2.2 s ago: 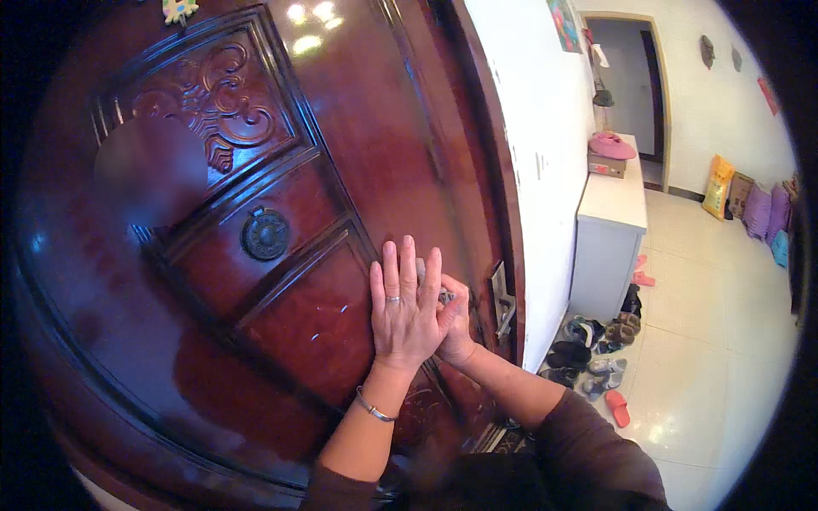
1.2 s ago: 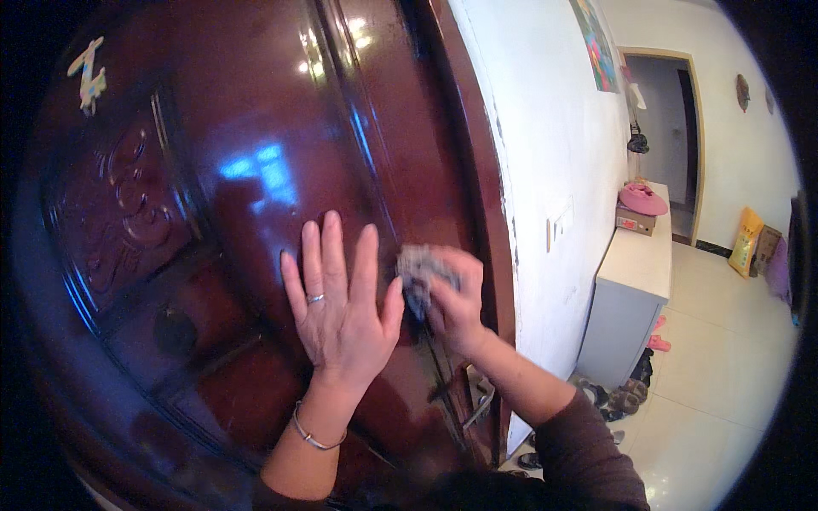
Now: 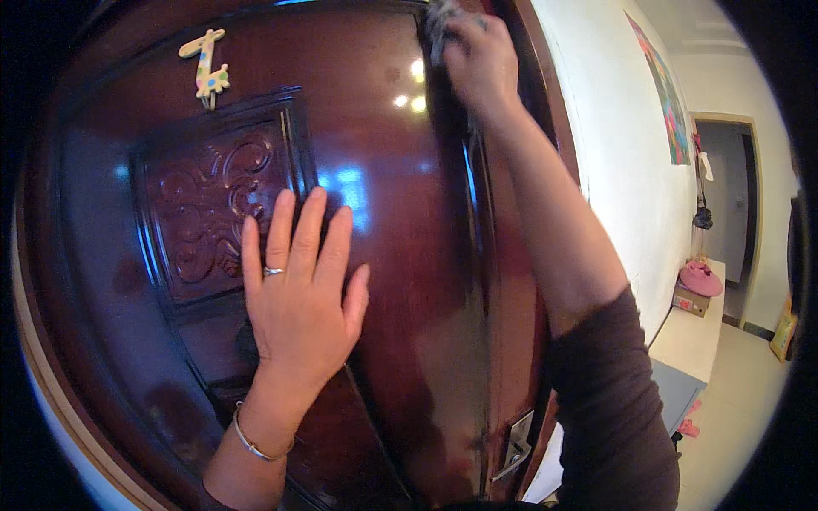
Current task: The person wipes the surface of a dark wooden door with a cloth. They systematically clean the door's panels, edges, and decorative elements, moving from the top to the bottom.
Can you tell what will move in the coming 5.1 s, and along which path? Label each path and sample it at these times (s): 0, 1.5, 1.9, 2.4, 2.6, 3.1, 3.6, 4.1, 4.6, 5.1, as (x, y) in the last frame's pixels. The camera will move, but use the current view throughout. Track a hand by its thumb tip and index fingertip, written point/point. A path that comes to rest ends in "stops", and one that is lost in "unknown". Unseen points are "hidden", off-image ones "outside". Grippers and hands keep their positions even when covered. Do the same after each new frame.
frayed gray cloth: (442, 26) (461, 261) (333, 46) (375, 379) (421, 156) (392, 417) (363, 394) (229, 408) (348, 368) (370, 362)
left hand: (349, 273)/(340, 213) (366, 282)/(352, 233) (365, 287)/(355, 236) (297, 340)/(281, 301) (298, 343)/(285, 308) (276, 373)/(261, 339) (245, 413)/(219, 386) (229, 442)/(187, 404) (241, 444)/(198, 405) (251, 427)/(219, 394)
right hand: (442, 50)/(435, 30) (472, 273)/(472, 260) (356, 70)/(342, 48) (410, 377)/(400, 373) (427, 205)/(415, 180) (405, 428)/(394, 420) (384, 402)/(371, 398) (265, 426)/(252, 411) (366, 391)/(351, 376) (380, 375)/(373, 367)

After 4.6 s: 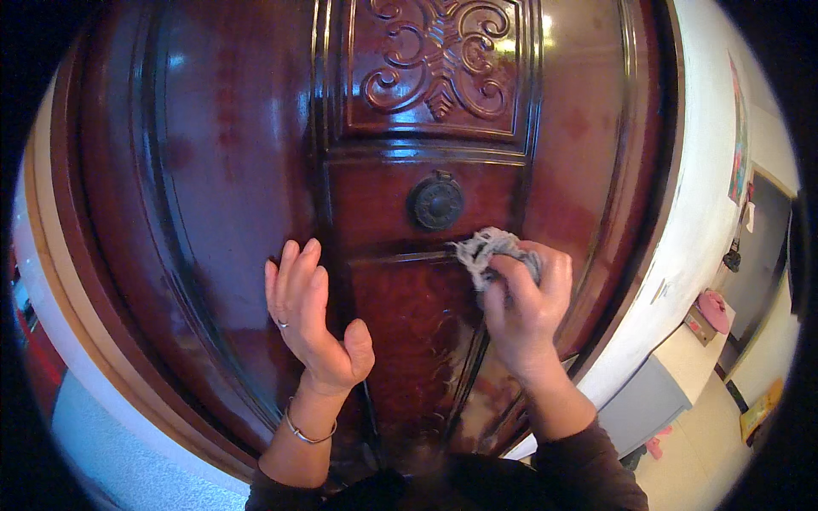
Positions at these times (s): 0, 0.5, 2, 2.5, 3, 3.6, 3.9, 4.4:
frayed gray cloth: (488, 254) (506, 255) (400, 175) outside (490, 3) (502, 164) (508, 48) (411, 382)
left hand: (361, 321)/(318, 264) (369, 302)/(343, 255) (357, 246)/(345, 204) (368, 212)/(352, 165) (361, 185)/(352, 124) (366, 187)/(356, 125) (358, 185)/(351, 123) (364, 177)/(355, 117)
right hand: (496, 282)/(495, 262) (508, 271)/(513, 259) (435, 191)/(431, 179) outside (508, 13)/(512, 0) (524, 187)/(525, 165) (534, 82)/(526, 45) (429, 390)/(418, 386)

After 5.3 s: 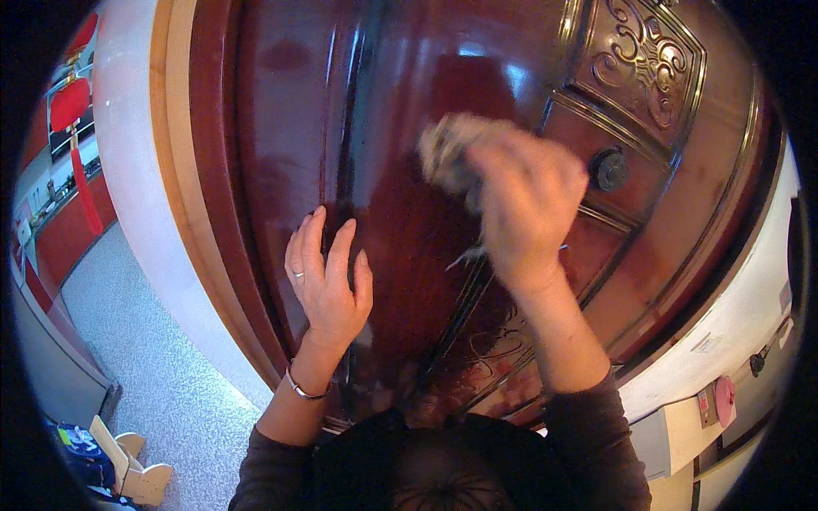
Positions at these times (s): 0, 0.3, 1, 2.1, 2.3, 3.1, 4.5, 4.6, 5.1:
frayed gray cloth: (450, 151) (383, 283) (377, 295) (324, 177) (321, 332) (280, 243) (209, 48) (200, 99) (288, 206)
left hand: (356, 254)/(347, 220) (350, 262)/(342, 229) (344, 266)/(336, 233) (274, 266)/(258, 228) (277, 261)/(257, 227) (256, 265)/(232, 226) (257, 273)/(238, 234) (253, 278)/(234, 239) (260, 282)/(241, 248)
right hand: (483, 190)/(478, 163) (400, 315)/(385, 301) (387, 326)/(369, 312) (346, 215)/(334, 188) (331, 345)/(320, 332) (281, 279)/(273, 261) (227, 63)/(214, 47) (213, 140)/(208, 122) (306, 213)/(296, 199)

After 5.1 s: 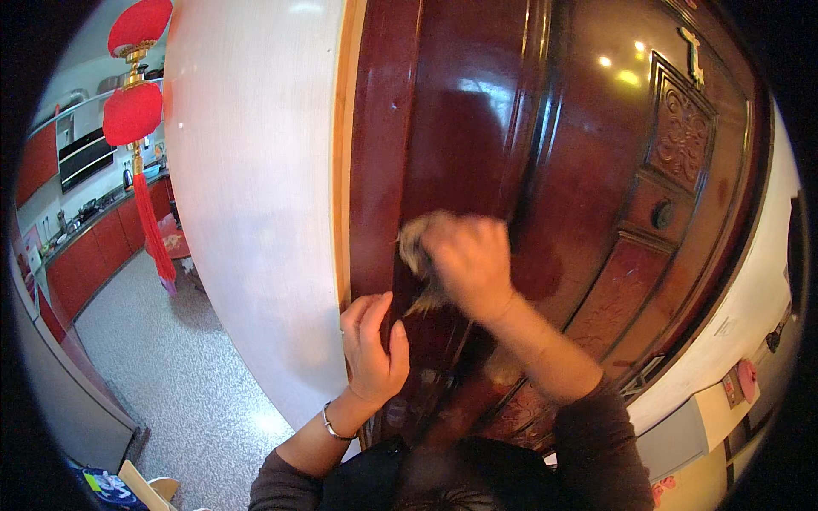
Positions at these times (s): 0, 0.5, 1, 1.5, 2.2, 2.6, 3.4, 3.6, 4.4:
frayed gray cloth: (419, 252) (432, 332) (553, 195) (477, 368) (501, 398) (613, 326) (595, 358) (539, 396) (556, 412)
left hand: (397, 325)/(382, 294) (417, 306)/(401, 273) (461, 280)/(455, 247) (500, 290)/(511, 267) (538, 327)/(555, 309) (537, 326)/(554, 307) (552, 356)/(576, 341) (560, 381)/(585, 372) (554, 385)/(577, 376)
right hand: (438, 258)/(429, 245) (437, 351)/(429, 342) (570, 191)/(571, 170) (490, 379)/(485, 369) (507, 405)/(504, 395) (607, 336)/(620, 328) (590, 362)/(610, 358) (535, 401)/(555, 394) (564, 408)/(567, 409)

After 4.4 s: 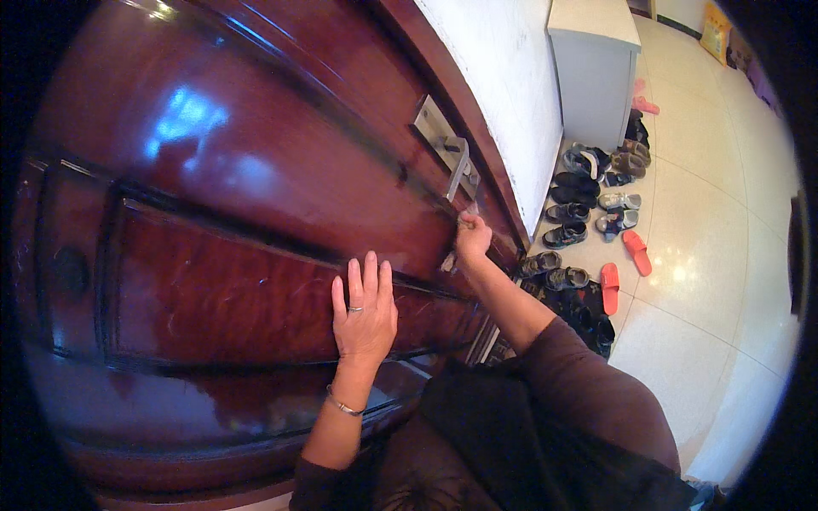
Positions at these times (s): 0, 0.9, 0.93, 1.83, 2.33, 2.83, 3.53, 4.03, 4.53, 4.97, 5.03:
frayed gray cloth: (459, 238) (453, 226) (450, 224) (365, 228) (371, 350) (290, 311) (273, 360) (156, 345) (263, 372) (294, 380) (317, 389)
left hand: (386, 296)/(386, 265) (403, 272)/(406, 239) (402, 272)/(407, 239) (334, 344)/(329, 321) (309, 354)/(296, 333) (314, 357)/(300, 347) (276, 382)/(259, 375) (271, 384)/(247, 380) (265, 393)/(236, 390) (258, 411)/(234, 405) (258, 410)/(238, 401)
right hand: (458, 226)/(462, 220) (454, 226)/(459, 220) (451, 223)/(455, 216) (382, 229)/(371, 205) (385, 348)/(368, 349) (306, 316)/(286, 317) (288, 357)/(270, 365) (181, 342)/(146, 346) (277, 363)/(260, 376) (319, 383)/(302, 394) (333, 384)/(317, 395)

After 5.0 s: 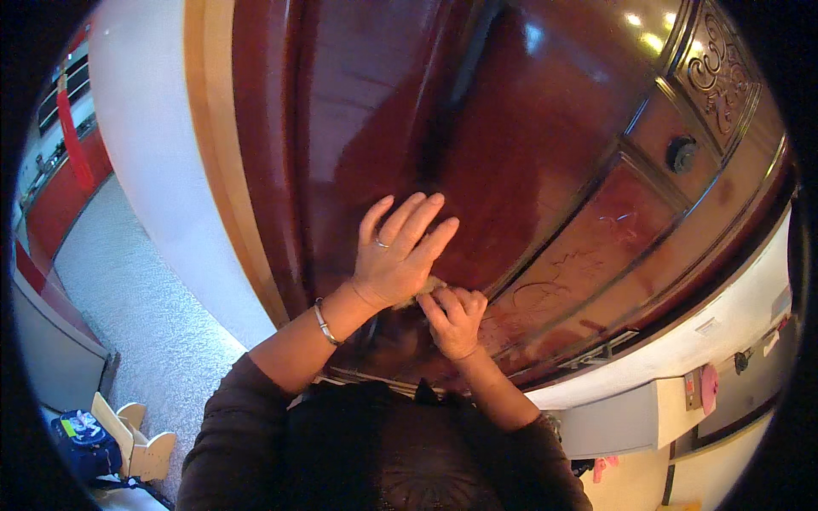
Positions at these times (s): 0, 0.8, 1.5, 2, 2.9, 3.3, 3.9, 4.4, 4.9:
frayed gray cloth: (427, 289) (434, 201) (442, 60) outside (452, 174) (571, 114) (600, 132) (632, 157) (614, 259)
left hand: (428, 240)/(449, 220) (548, 333)/(557, 323) (379, 99)/(365, 43) (334, 128)/(300, 68) (419, 238)/(427, 197) (524, 201)/(544, 151) (578, 195)/(584, 137) (566, 187)/(584, 143) (557, 189)/(584, 148)
right hand: (435, 304)/(426, 292) (452, 282)/(455, 272) (472, 104)/(460, 68) outside (465, 206)/(462, 187) (573, 159)/(594, 129) (590, 172)/(611, 154) (617, 189)/(644, 175) (604, 258)/(633, 251)

